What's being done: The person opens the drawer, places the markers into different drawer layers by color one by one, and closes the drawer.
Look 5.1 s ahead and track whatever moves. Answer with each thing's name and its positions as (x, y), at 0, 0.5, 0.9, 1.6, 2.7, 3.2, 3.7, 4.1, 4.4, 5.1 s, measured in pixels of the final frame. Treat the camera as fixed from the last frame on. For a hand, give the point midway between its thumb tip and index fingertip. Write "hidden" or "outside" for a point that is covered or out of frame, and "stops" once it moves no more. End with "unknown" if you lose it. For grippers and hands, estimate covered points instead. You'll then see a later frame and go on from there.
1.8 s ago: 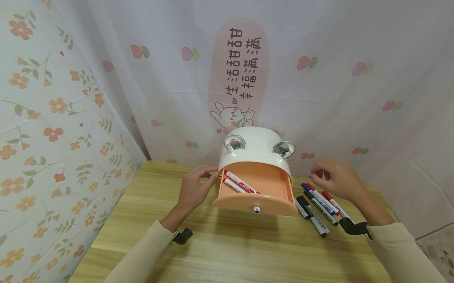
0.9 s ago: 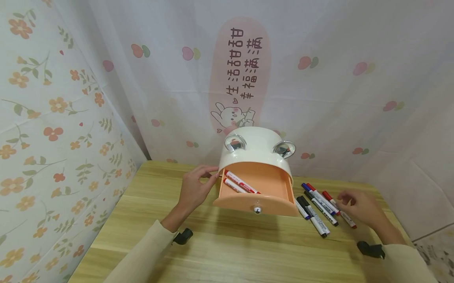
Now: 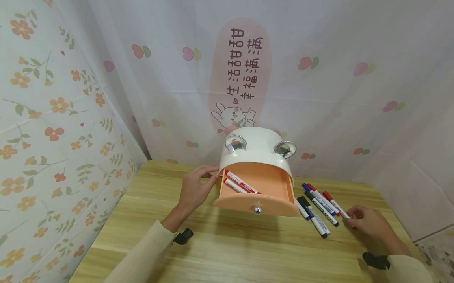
red-capped white marker: (338, 208) (339, 207) (339, 205) (342, 202) (335, 194) (334, 191) (334, 190) (329, 189) (317, 189) (286, 176)
right hand: (349, 218) (350, 219) (351, 217) (354, 211) (348, 201) (349, 201) (350, 200) (345, 198) (334, 197) (300, 181)

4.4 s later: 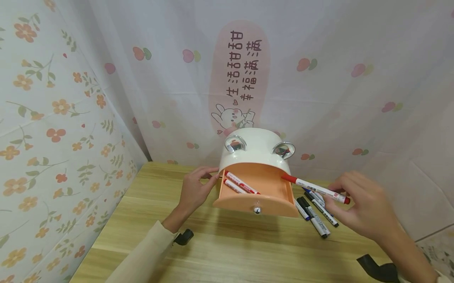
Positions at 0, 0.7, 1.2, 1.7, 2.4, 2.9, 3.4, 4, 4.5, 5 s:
red-capped white marker: (316, 189) (285, 176) (270, 175) (258, 173) (254, 177) (253, 178) (253, 178) (254, 181) stops
right hand: (333, 196) (299, 181) (283, 177) (271, 175) (266, 183) (267, 185) (266, 186) (266, 186) (271, 182) (289, 177)

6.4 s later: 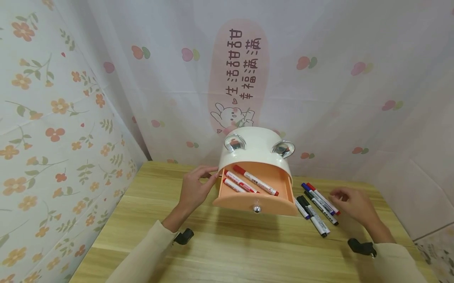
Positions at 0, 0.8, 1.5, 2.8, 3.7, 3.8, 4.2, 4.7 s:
red-capped marker with red label: (323, 198) (323, 198) (323, 198) (326, 192) (323, 187) (322, 186) (324, 183) (323, 178)
right hand: (333, 198) (337, 207) (338, 208) (342, 199) (338, 192) (338, 191) (343, 186) (345, 179)

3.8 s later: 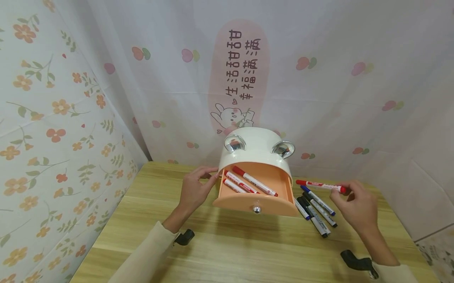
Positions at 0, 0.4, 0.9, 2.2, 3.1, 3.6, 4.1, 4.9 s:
red-capped marker with red label: (322, 186) (324, 183) (323, 178) (271, 167) (263, 173) (263, 177) stops
right hand: (338, 192) (343, 186) (345, 179) (285, 165) (282, 179) (281, 187) (282, 190) (284, 183)

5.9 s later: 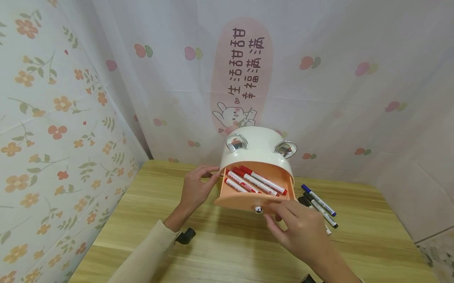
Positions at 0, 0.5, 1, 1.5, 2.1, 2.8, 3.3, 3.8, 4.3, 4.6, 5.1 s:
peach-orange drawer with silver knob: (258, 192) (257, 192) (257, 187) (256, 181) (256, 175) stops
right hand: (271, 214) (266, 214) (265, 207) (264, 197) (264, 188) (263, 183) (261, 194) (255, 196) stops

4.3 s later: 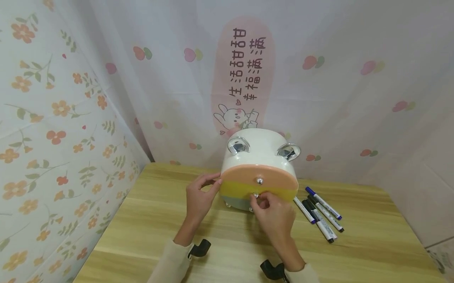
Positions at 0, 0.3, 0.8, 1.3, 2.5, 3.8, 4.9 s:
yellow drawer with silver knob: (257, 192) (257, 193) (257, 194) (257, 194) (258, 199) (257, 206) (257, 208)
right hand: (258, 199) (259, 201) (259, 201) (260, 201) (261, 212) (259, 231) (258, 237)

